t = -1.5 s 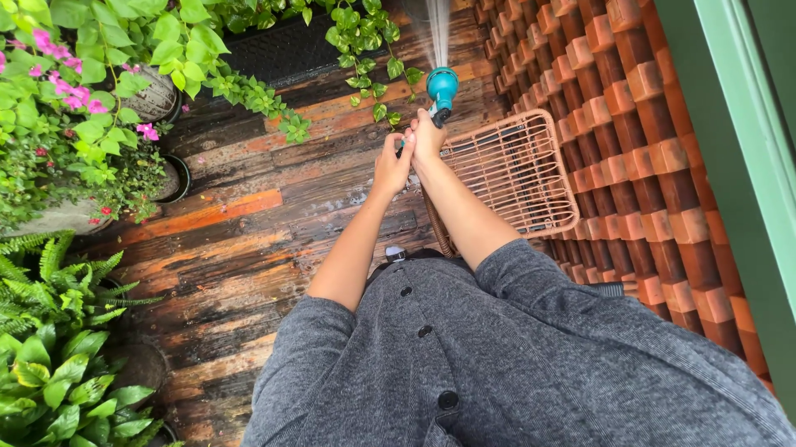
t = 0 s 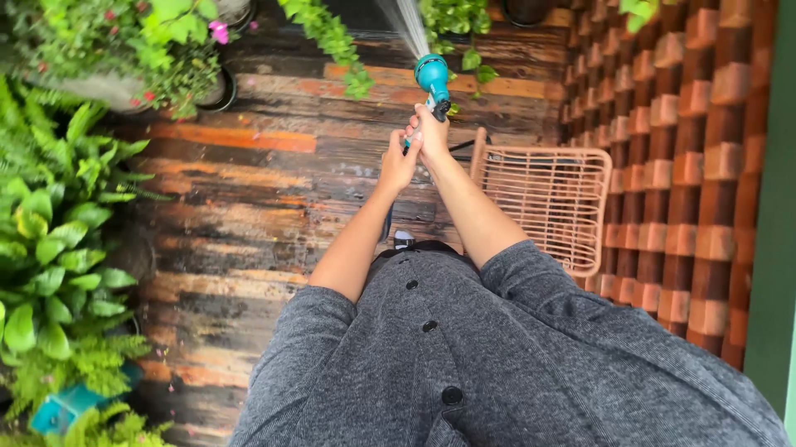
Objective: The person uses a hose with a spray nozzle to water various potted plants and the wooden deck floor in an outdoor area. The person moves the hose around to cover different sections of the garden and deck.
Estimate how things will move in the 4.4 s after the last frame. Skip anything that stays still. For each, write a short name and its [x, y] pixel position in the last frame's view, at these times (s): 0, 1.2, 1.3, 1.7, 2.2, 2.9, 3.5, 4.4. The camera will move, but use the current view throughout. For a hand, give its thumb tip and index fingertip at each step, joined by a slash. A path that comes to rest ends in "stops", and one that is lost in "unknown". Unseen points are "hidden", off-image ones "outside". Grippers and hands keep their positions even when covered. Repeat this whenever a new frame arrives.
teal spray nozzle with blue hose: [435, 84] [417, 78] [414, 68] [421, 72] [387, 180] [366, 216] [446, 230] [236, 197]
left hand: [419, 137]/[405, 132] [400, 136]/[394, 126] [397, 136]/[391, 124] [379, 142]/[382, 126] [315, 217]/[332, 188] [335, 230]/[363, 208] [370, 236]/[390, 215] [281, 240]/[268, 222]
right hand: [416, 102]/[418, 109] [400, 102]/[401, 109] [396, 97]/[397, 102] [398, 96]/[398, 105] [365, 205]/[367, 213] [355, 238]/[357, 242] [421, 240]/[416, 250] [238, 225]/[254, 229]

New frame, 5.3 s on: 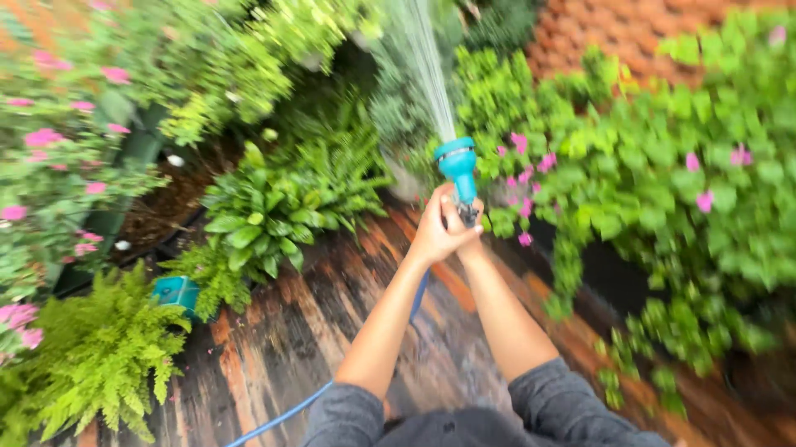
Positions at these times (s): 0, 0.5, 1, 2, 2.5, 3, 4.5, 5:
teal spray nozzle with blue hose: [461, 174] [418, 72] outside outside outside outside outside outside
left hand: [479, 229]/[452, 187] [447, 150]/[412, 95] [370, 14]/outside outside outside outside outside outside
right hand: [444, 200]/[447, 207] [397, 110]/[404, 125] outside/[323, 5] outside outside outside outside outside

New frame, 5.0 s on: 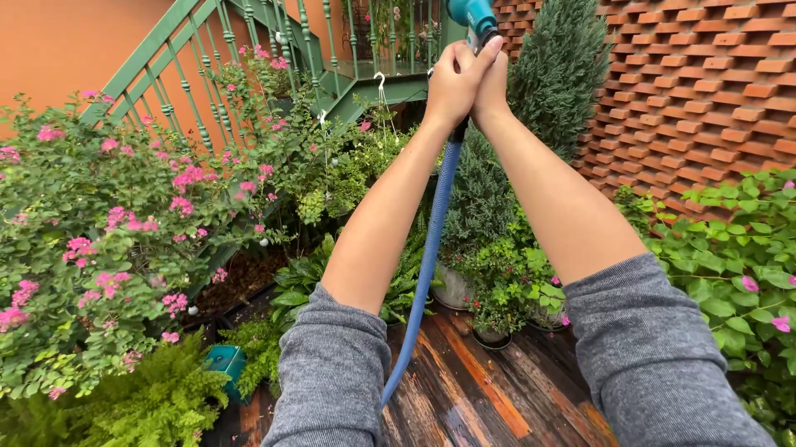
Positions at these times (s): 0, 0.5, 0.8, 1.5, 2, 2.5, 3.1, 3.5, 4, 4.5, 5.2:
teal spray nozzle with blue hose: [478, 14] [478, 25] [469, 29] [467, 36] [464, 47] [468, 49] [462, 50] [468, 44] [496, 38] [485, 45] [463, 81]
left hand: [494, 48]/[477, 55] [480, 56]/[480, 54] [483, 61]/[470, 61] [480, 66]/[470, 76] [473, 70]/[465, 80] [476, 78]/[472, 83] [472, 81]/[468, 79] [477, 71]/[468, 76] [506, 70]/[495, 74] [505, 76]/[484, 72] [483, 15]/[475, 30]
right hand: [459, 46]/[462, 57] [461, 53]/[464, 68] [455, 57]/[460, 70] [450, 62]/[450, 70] [446, 66]/[446, 79] [449, 72]/[450, 84] [450, 76]/[452, 82] [450, 66]/[454, 73] [480, 60]/[481, 62] [466, 70]/[475, 59] [500, 15]/[485, 35]

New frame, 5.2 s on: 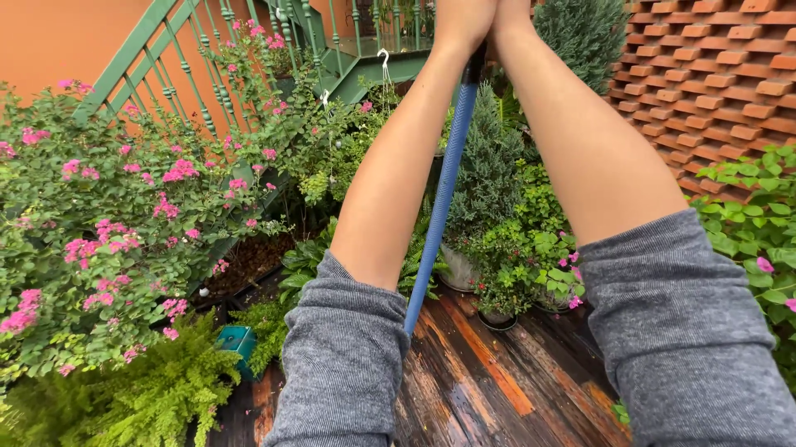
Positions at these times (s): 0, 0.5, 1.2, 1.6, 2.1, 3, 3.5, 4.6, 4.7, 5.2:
teal spray nozzle with blue hose: [473, 56] outside outside outside outside [475, 257] [439, 295] [611, 299] [621, 298] [600, 305]
left hand: outside outside outside outside outside [499, 292]/[479, 272] [445, 318]/[450, 315] [559, 377]/[561, 339] [576, 394]/[573, 346] [587, 368]/[586, 323]
right hand: outside/[498, 3] outside outside outside outside [472, 281]/[475, 290] [436, 321]/[440, 327] [587, 315]/[587, 320] [595, 314]/[595, 319] [579, 321]/[582, 324]

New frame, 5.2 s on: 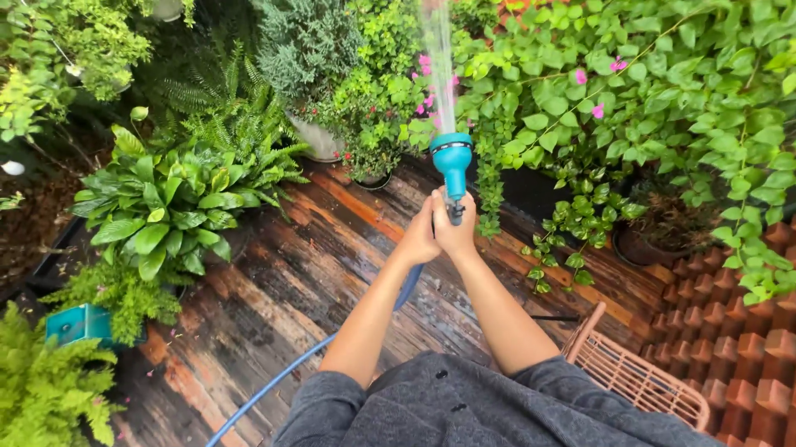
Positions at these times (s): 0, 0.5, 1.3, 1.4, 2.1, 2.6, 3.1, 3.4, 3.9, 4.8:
teal spray nozzle with blue hose: [453, 169] [434, 167] [414, 204] [410, 202] [380, 182] [394, 187] [406, 190] [396, 194] [391, 195] [397, 190]
left hand: [450, 234]/[443, 191] [433, 230]/[435, 215] [423, 252]/[415, 220] [421, 252]/[416, 222] [408, 240]/[396, 240] [417, 239]/[415, 241] [433, 235]/[430, 235] [421, 245]/[418, 245] [421, 239]/[417, 240] [424, 237]/[421, 238]
right hand: [436, 193]/[439, 194] [411, 211]/[423, 203] [399, 242]/[404, 236] [394, 244]/[401, 231] [392, 243]/[379, 217] [407, 236]/[394, 224] [425, 233]/[414, 223] [409, 242]/[401, 230] [408, 241]/[401, 231] [413, 234]/[406, 231]

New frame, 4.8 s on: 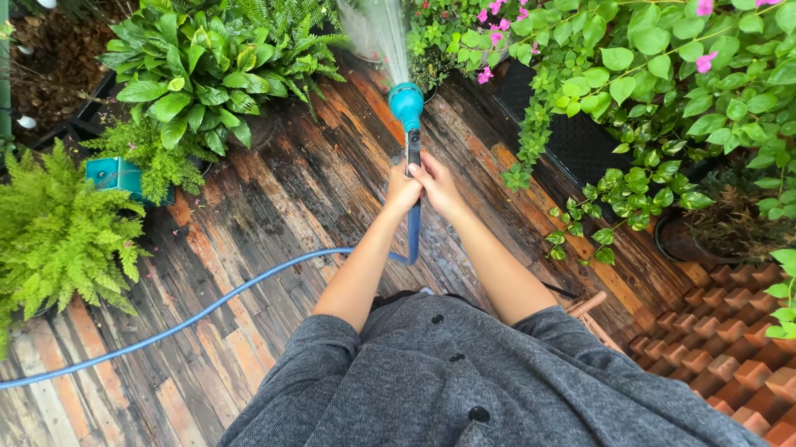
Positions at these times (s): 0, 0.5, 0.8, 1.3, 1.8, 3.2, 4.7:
teal spray nozzle with blue hose: [408, 110] [413, 63] [407, 83] [408, 82] [403, 88] [354, 102] [438, 115]
left hand: [427, 171]/[424, 172] [432, 143]/[424, 137] [429, 155]/[421, 153] [431, 154]/[424, 151] [426, 157]/[421, 156] [389, 166]/[384, 160] [443, 178]/[440, 178]
right hand: [412, 166]/[408, 161] [410, 140]/[410, 114] [408, 148]/[408, 130] [409, 148]/[408, 133] [406, 152]/[405, 134] [371, 163]/[365, 144] [428, 167]/[429, 159]

